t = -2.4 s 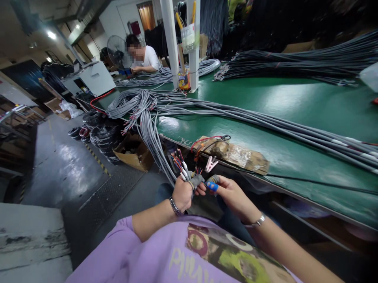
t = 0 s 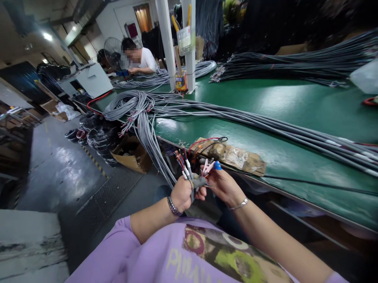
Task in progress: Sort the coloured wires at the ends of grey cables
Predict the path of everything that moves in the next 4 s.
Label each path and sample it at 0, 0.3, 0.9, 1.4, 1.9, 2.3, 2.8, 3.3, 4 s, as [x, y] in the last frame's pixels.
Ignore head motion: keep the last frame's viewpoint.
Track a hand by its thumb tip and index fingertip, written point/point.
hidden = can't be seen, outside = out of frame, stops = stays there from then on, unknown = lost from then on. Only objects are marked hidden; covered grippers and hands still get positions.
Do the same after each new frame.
bunch of grey cables with coloured wire ends: [187, 173] [188, 173] [187, 180] [190, 181] [192, 186] [185, 180] [186, 182] [186, 183] [183, 181]
left hand: [206, 177]/[202, 183] [207, 177]/[202, 183] [206, 185]/[201, 194] [208, 183]/[204, 192] [210, 193]/[207, 200] [203, 183]/[202, 191] [203, 185]/[203, 194] [204, 187]/[204, 194] [200, 182]/[199, 188]

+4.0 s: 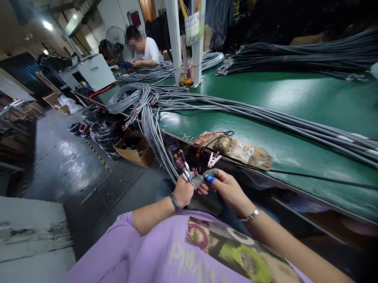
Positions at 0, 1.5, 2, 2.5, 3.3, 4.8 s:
bunch of grey cables with coloured wire ends: [188, 174] [189, 170] [193, 166] [193, 168] [190, 172] [192, 172]
left hand: [205, 175]/[203, 181] [208, 177]/[204, 183] [212, 171]/[208, 177] [213, 172]/[208, 178] [207, 175]/[204, 184] [210, 175]/[206, 184]
right hand: [205, 175]/[207, 179] [219, 160]/[212, 166] unknown

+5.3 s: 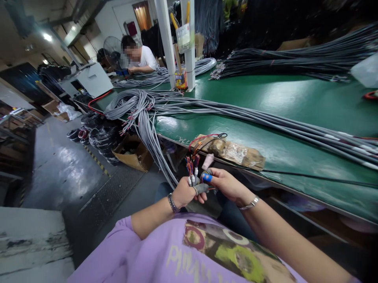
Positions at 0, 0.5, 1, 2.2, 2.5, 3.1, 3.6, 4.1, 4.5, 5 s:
bunch of grey cables with coloured wire ends: [193, 178] [187, 175] [183, 174] [186, 172] [185, 174] [185, 172] [192, 170] [184, 171] stops
left hand: [212, 185]/[206, 193] [204, 176]/[201, 186] [198, 171]/[197, 180] [203, 171]/[202, 180] [202, 172]/[200, 182] [202, 172]/[201, 180] [208, 169]/[206, 179] [201, 169]/[200, 178] [200, 165]/[199, 174] [201, 169]/[200, 177]

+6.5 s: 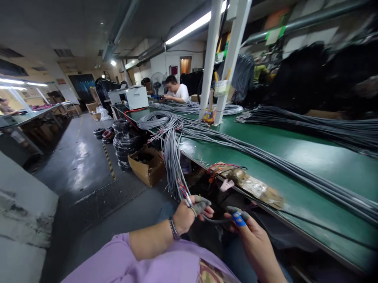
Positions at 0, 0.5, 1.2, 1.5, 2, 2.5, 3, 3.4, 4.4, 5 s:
bunch of grey cables with coloured wire ends: [188, 200] [194, 202] [190, 191] [199, 199] [199, 199] [205, 201] [205, 202] [204, 203] [207, 205] [204, 202]
left hand: [206, 204]/[210, 205] [216, 210]/[216, 208] [210, 199]/[206, 204] [218, 209]/[211, 212] [218, 207]/[211, 214] [224, 208]/[215, 213] [225, 211]/[216, 220] [222, 212]/[213, 216] [225, 218]/[216, 223] [224, 211]/[215, 218]

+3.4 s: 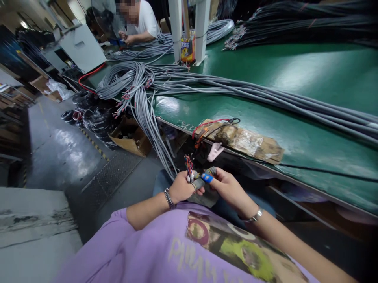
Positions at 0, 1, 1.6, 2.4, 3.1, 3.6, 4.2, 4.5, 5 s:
bunch of grey cables with coloured wire ends: [190, 177] [193, 179] [190, 176] [182, 171] [182, 172] [184, 162] [189, 155] [191, 153] [187, 163]
left hand: [211, 182]/[202, 186] [214, 189]/[205, 193] [213, 183]/[204, 188] [202, 171]/[197, 177] [202, 171]/[198, 179] [206, 169]/[200, 174] [209, 164]/[205, 168] [211, 165]/[208, 169] [209, 171]/[203, 176]
right hand: [203, 176]/[206, 179] [210, 168]/[211, 171] [205, 177]/[207, 179] [206, 175]/[208, 180] [206, 171]/[207, 175] [221, 150]/[211, 159] [222, 146]/[217, 157] [223, 141]/[211, 150] [224, 144]/[208, 154]

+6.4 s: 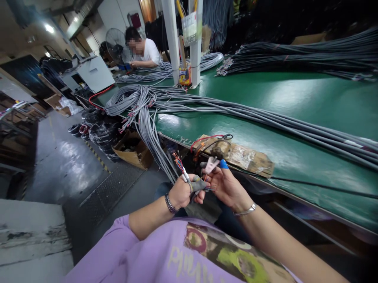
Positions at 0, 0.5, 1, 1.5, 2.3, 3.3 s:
bunch of grey cables with coloured wire ends: [185, 177] [185, 176] [186, 175] [187, 176] [192, 186] [182, 182]
left hand: [207, 181]/[202, 187] [206, 176]/[201, 183] [206, 175]/[202, 181] [207, 175]/[203, 183] [214, 196]/[206, 200] [202, 180]/[199, 188]
right hand: [220, 159]/[208, 166] [217, 160]/[209, 167] [218, 159]/[207, 167] [219, 157]/[207, 164] [206, 185]/[208, 189] [206, 181]/[209, 187]

